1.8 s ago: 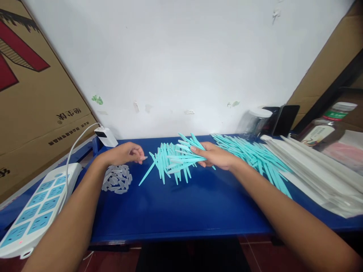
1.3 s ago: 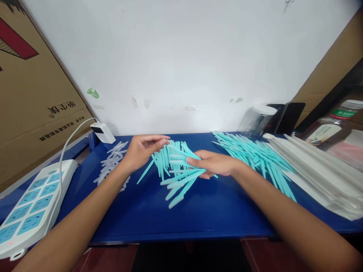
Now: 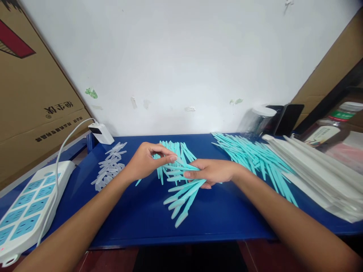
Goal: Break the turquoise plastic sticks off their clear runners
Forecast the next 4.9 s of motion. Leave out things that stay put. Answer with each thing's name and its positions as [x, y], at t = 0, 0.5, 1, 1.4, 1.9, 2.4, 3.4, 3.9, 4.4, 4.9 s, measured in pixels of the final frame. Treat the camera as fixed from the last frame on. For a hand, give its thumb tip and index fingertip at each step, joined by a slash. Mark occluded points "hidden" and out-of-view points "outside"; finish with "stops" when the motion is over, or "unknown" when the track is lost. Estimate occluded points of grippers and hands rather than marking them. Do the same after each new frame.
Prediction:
bunch of turquoise plastic sticks: [186, 187] [187, 184] [186, 183] [186, 182] [182, 182] [179, 172] [186, 165] [184, 172] [183, 174] [184, 178]
left hand: [175, 158]/[175, 158] [173, 156]/[172, 157] [175, 155]/[173, 157] [174, 154]/[173, 155] [181, 158]/[180, 160] [165, 148]/[162, 152] unknown
right hand: [185, 179]/[198, 178] [186, 177]/[199, 179] [185, 176]/[199, 178] [186, 175]/[200, 177] [182, 177]/[199, 180] [185, 165]/[194, 172] [188, 158]/[202, 165] [187, 161]/[204, 176] [186, 164]/[204, 178] [186, 166]/[205, 178]

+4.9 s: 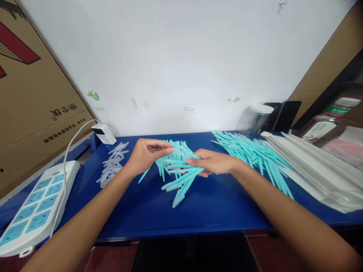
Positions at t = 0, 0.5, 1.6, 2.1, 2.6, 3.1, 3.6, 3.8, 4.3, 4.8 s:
bunch of turquoise plastic sticks: [184, 174] [184, 176] [181, 143] [163, 158] [167, 159] [160, 159] [185, 173] [185, 169] [188, 164] [223, 153]
left hand: [174, 152]/[172, 148] [180, 158]/[178, 155] [179, 159]/[190, 150] [178, 151]/[191, 156] [185, 158]/[192, 168] [181, 155]/[173, 177] [202, 180]/[191, 186] [198, 176]/[189, 180] [203, 181]/[196, 170] [182, 158]/[181, 151]
right hand: [186, 163]/[203, 174] [184, 165]/[198, 175] [192, 136]/[191, 155] [176, 160]/[166, 163] [168, 190]/[162, 174] [202, 135]/[197, 145] [186, 170]/[174, 158] [175, 172]/[170, 157] [175, 164]/[182, 171] [212, 144]/[218, 147]

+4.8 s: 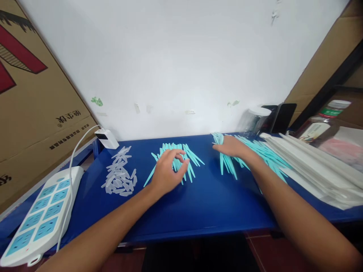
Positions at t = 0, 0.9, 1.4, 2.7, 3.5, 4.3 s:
small bunch of turquoise plastic sticks: hidden [190, 151] [194, 148] [189, 143] [192, 140] [194, 139]
left hand: [187, 161]/[185, 154] [134, 177]/[132, 170] [150, 158]/[143, 158] [171, 153]/[172, 154] [148, 160]/[141, 158] [144, 173]/[140, 170]
right hand: [214, 146]/[219, 149] [192, 155]/[198, 156] [199, 152]/[202, 156] [196, 145]/[203, 151] [197, 143]/[203, 149] [198, 142]/[204, 148]

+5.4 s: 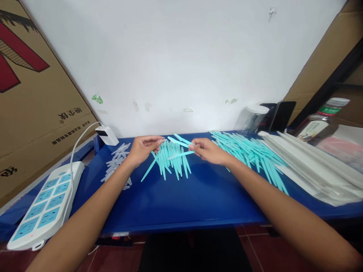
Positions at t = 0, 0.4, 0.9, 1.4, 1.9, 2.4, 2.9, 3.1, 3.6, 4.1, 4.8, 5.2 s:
small bunch of turquoise plastic sticks: [183, 145] [183, 147] [182, 150] [179, 148] [187, 141] [186, 142] [180, 153] [180, 153] [178, 155] [213, 128] hidden hidden
left hand: [163, 142]/[164, 139] [164, 143]/[164, 140] [166, 143]/[166, 145] [163, 140]/[163, 143] [125, 168]/[125, 162] [144, 156]/[140, 155] [164, 142]/[163, 139] [166, 143]/[165, 140] [173, 148]/[170, 147] [138, 147]/[131, 148] [130, 166]/[123, 159] [134, 164]/[126, 160]
right hand: [188, 146]/[194, 153] [188, 147]/[193, 154] [187, 151]/[192, 155] [186, 147]/[192, 154] [192, 140]/[196, 147] [191, 141]/[196, 148] [187, 151]/[188, 158] [186, 153]/[188, 159] [182, 154]/[185, 161] [218, 129]/[219, 132] [188, 148]/[200, 151] [180, 158]/[187, 156]

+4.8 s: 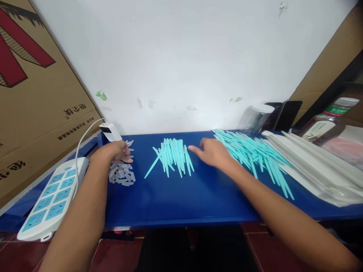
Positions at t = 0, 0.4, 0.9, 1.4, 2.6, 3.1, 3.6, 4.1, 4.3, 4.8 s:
bunch of turquoise plastic sticks: [187, 158] [189, 160] [188, 143] [185, 146] [182, 148] [181, 147] [181, 144] [180, 142] [183, 139] [186, 139]
left hand: [133, 162]/[126, 156] [137, 160]/[130, 156] [143, 157]/[135, 154] [136, 148]/[131, 145] [161, 140]/[161, 139] [165, 142]/[162, 141] [165, 137]/[160, 136] [158, 131]/[158, 131] [143, 137]/[140, 135] [135, 153]/[131, 151]
right hand: [192, 146]/[203, 150] [183, 156]/[190, 154] [192, 150]/[197, 154] [193, 150]/[199, 153] [193, 155]/[196, 157] [191, 153]/[199, 157] [190, 149]/[197, 154] [190, 146]/[198, 152] [192, 144]/[198, 150] [193, 143]/[200, 149]

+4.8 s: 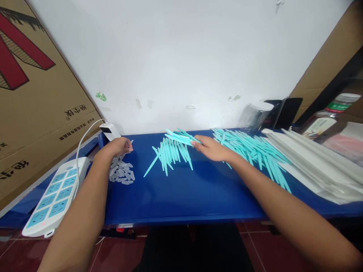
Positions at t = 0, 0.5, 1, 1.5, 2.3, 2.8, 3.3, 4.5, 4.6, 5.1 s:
left hand: [134, 153]/[130, 151] [155, 139]/[152, 141] [162, 137]/[161, 136] [164, 140]/[162, 136] [168, 142]/[164, 139] [172, 145]/[167, 143] [173, 148]/[169, 146] [153, 136]/[152, 132] [158, 135]/[156, 133] [165, 140]/[163, 137]
right hand: [191, 142]/[198, 148] [192, 140]/[198, 147] [192, 141]/[199, 148] [192, 143]/[198, 150] [190, 143]/[198, 148] [190, 139]/[199, 146] [191, 137]/[202, 143] stops

